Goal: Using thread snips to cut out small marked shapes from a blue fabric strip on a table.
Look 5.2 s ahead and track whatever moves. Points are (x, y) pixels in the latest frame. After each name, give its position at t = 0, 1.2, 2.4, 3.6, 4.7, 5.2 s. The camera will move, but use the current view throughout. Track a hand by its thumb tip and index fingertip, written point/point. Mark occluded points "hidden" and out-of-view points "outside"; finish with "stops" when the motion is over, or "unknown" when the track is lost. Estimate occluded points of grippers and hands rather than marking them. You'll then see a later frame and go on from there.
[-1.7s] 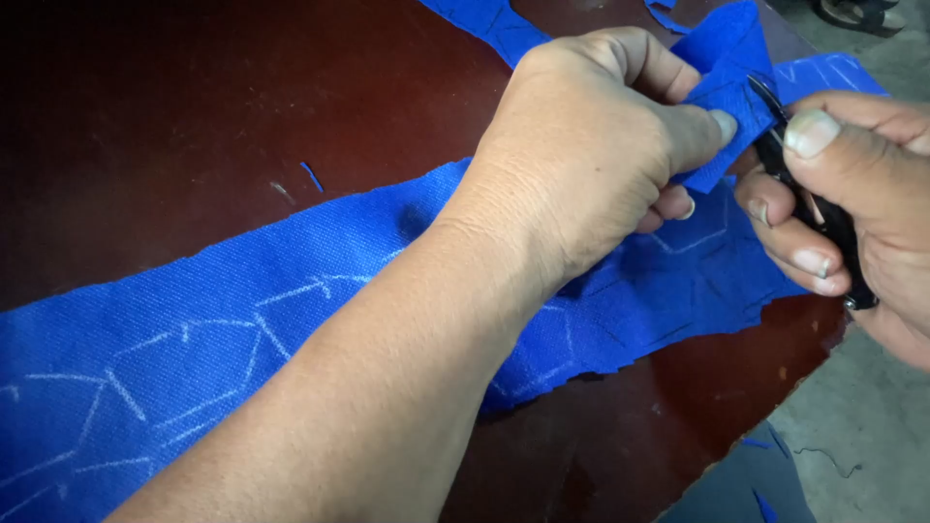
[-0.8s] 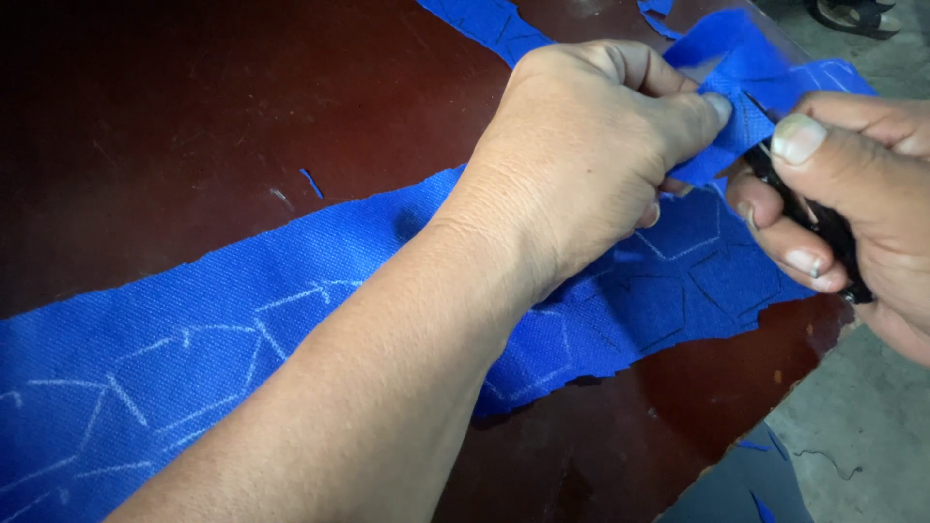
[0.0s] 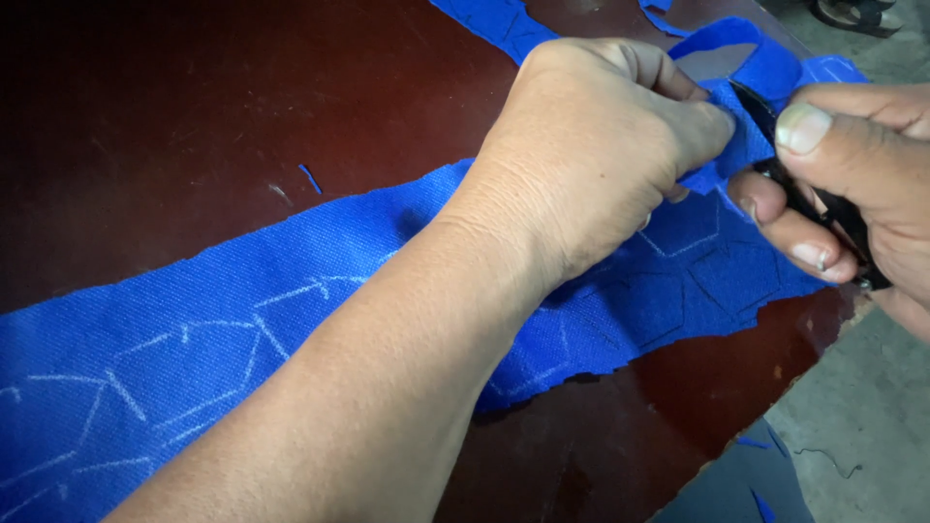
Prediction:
black thread snips: (811, 193) (825, 193) (822, 198) (824, 177) (804, 232) (802, 231)
small blue fabric piece: (738, 113) (746, 120) (693, 97) (726, 127) (738, 87) (745, 96)
left hand: (706, 131)/(703, 141) (737, 132)/(713, 148) (686, 64)/(679, 77) (728, 154)/(728, 105) (711, 82)/(693, 111) (723, 90)/(701, 123)
right hand: (774, 114)/(816, 205) (775, 129)/(796, 201) (824, 132)/(719, 167) (776, 96)/(766, 92) (817, 160)/(726, 157) (810, 149)/(730, 168)

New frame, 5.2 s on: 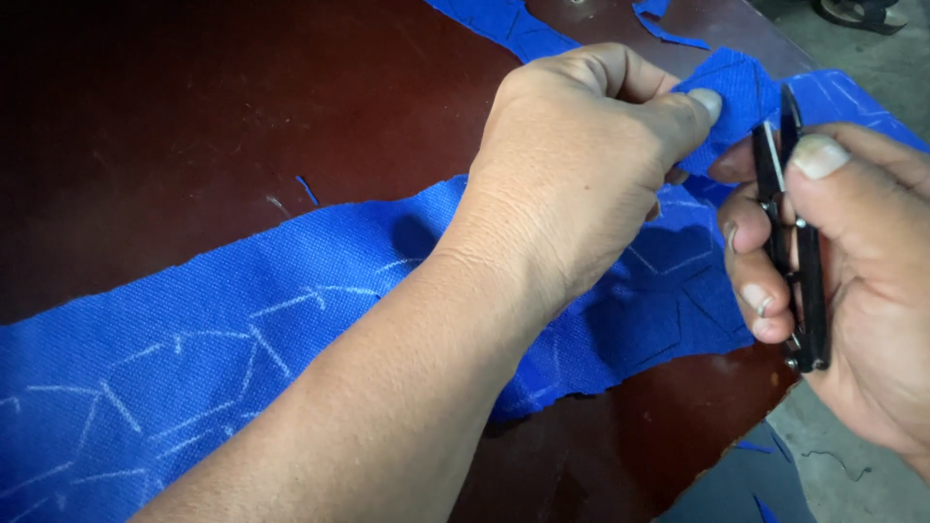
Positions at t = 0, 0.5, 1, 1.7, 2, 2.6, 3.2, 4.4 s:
black thread snips: (793, 235) (780, 231) (781, 235) (790, 235) (793, 231) (829, 146) (814, 217) (767, 245)
small blue fabric piece: (729, 103) (729, 113) (731, 116) (742, 140) (742, 135) (723, 170) (712, 110) (690, 83)
left hand: (709, 97)/(687, 130) (713, 112)/(688, 143) (716, 112)/(692, 142) (741, 138)/(709, 162) (734, 131)/(711, 158) (690, 150)/(703, 131) (710, 135)/(702, 136) (694, 115)/(671, 104)
right hand: (798, 154)/(721, 173) (770, 151)/(746, 190) (768, 150)/(731, 184) (777, 154)/(791, 206) (783, 151)/(796, 192) (754, 168)/(768, 146) (775, 123)/(769, 148) (749, 155)/(726, 207)

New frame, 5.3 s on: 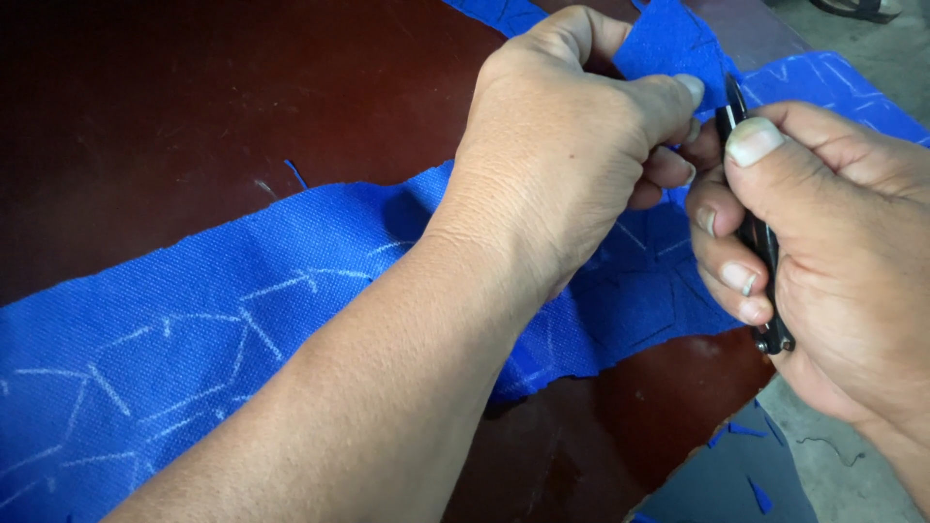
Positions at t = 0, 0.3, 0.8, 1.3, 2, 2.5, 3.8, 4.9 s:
black thread snips: (754, 224) (758, 222) (765, 222) (767, 218) (784, 203) (816, 172) (751, 225) (760, 223)
small blue fabric piece: (677, 57) (683, 59) (702, 77) (705, 76) (707, 49) (709, 102) (723, 51) (739, 41)
left hand: (694, 84)/(670, 74) (699, 99)/(674, 82) (734, 113)/(702, 90) (737, 124)/(705, 94) (667, 115)/(681, 101) (686, 173)/(688, 143) (693, 52)/(671, 73) (718, 44)/(674, 95)
right hand: (732, 132)/(715, 181) (739, 130)/(727, 186) (753, 123)/(745, 188) (750, 125)/(745, 181) (821, 92)/(712, 134) (773, 84)/(757, 62) (751, 133)/(672, 171) (751, 128)/(703, 174)

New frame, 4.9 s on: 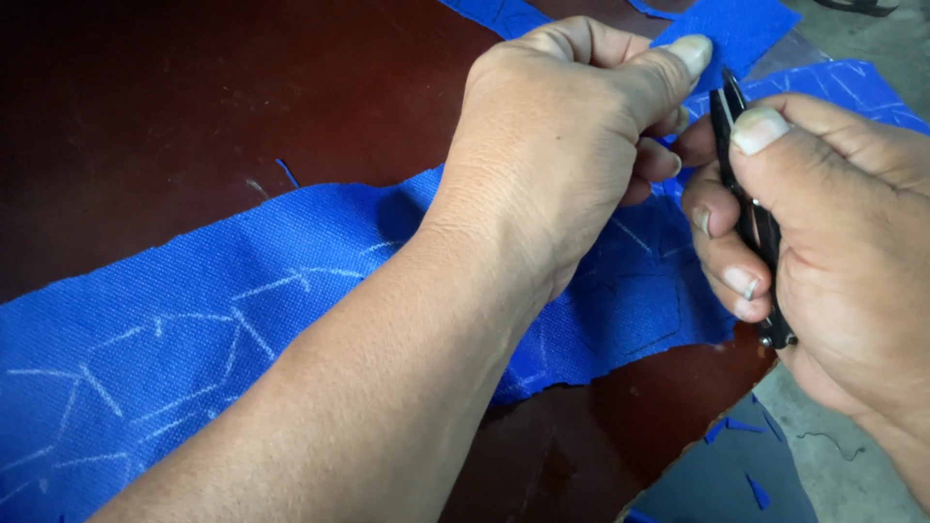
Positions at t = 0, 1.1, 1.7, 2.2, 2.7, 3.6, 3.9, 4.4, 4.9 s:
black thread snips: (751, 216) (749, 217) (776, 160) (794, 191) (773, 203) (745, 205) stops
small blue fabric piece: (727, 33) (725, 39) (724, 138) (683, 104) (697, 78) (672, 75) (689, 90) (696, 86) (697, 86)
left hand: (706, 37)/(662, 89) (692, 54)/(683, 77) (739, 88)/(732, 109) (666, 96)/(668, 60) (684, 58)/(680, 67) (655, 112)/(677, 68) (685, 95)/(679, 86) (707, 87)/(671, 103) (714, 95)/(680, 121)
right hand: (741, 121)/(695, 168) (732, 118)/(701, 168) (681, 181)/(702, 146) (822, 110)/(725, 102) (794, 117)/(709, 144) (750, 125)/(693, 179) (745, 122)/(712, 191) (736, 112)/(706, 190) (732, 115)/(710, 181)

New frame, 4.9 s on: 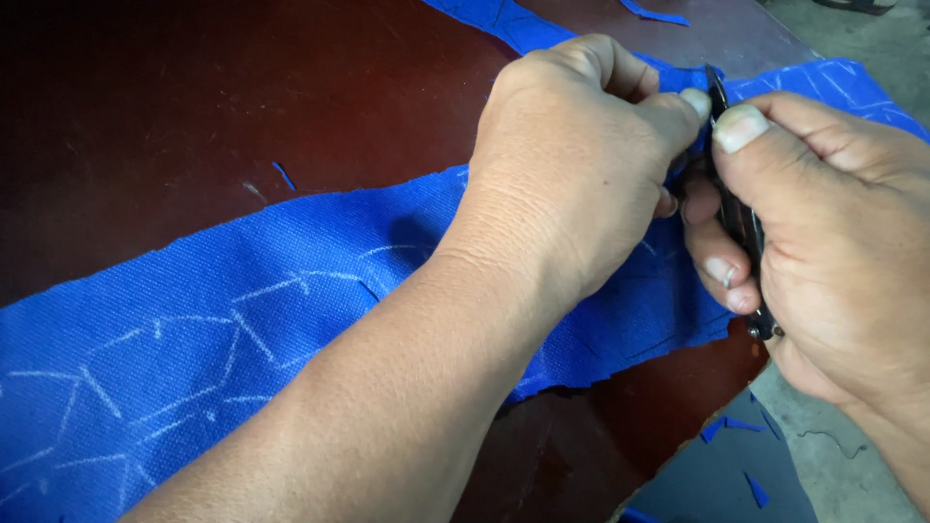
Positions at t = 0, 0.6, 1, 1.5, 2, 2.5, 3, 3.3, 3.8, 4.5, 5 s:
black thread snips: (737, 209) (755, 202) (781, 150) (751, 201) (745, 206) (749, 209) (750, 217) (754, 207) (757, 195) (753, 207) (758, 211)
small blue fabric piece: (686, 87) (684, 84) (709, 100) (690, 91) (695, 103) (699, 107) (700, 113) (689, 90) (629, 34) (702, 101) (701, 96)
left hand: (703, 96)/(669, 122) (688, 101)/(656, 118) (705, 107)/(710, 102) (674, 69)/(667, 89) (676, 98)/(676, 105) (678, 105)/(681, 97) (675, 114)/(686, 98) (672, 74)/(665, 77) (642, 58)/(612, 40) (697, 70)/(678, 117) (702, 50)/(673, 116)
right hand: (722, 116)/(701, 181) (756, 110)/(714, 159) (697, 149)/(718, 124) (764, 116)/(711, 188) (745, 110)/(747, 197) (747, 112)/(748, 195) (735, 118)/(731, 186) (760, 108)/(753, 189) (790, 99)/(686, 123) (761, 117)/(705, 199) (770, 112)/(706, 183)

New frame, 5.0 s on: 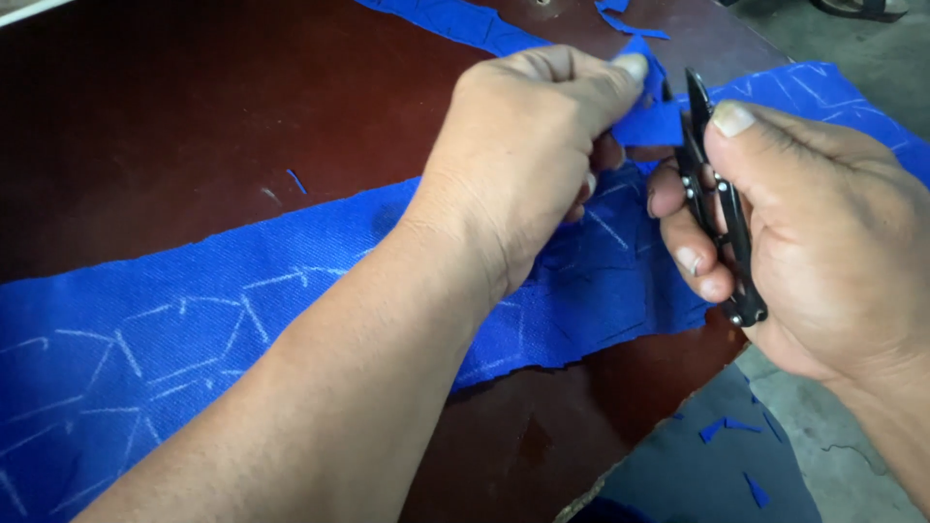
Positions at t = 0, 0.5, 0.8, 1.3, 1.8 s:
small blue fabric piece: (647, 97) (660, 113) (669, 142) (673, 148) (620, 82)
left hand: (645, 58)/(623, 116) (661, 73)/(646, 120) (683, 99)/(646, 159) (690, 108)/(660, 160) (605, 75)/(613, 98)
right hand: (716, 111)/(668, 177) (714, 110)/(665, 182) (715, 110)/(670, 179) (712, 112)/(684, 170) (727, 103)/(671, 152)

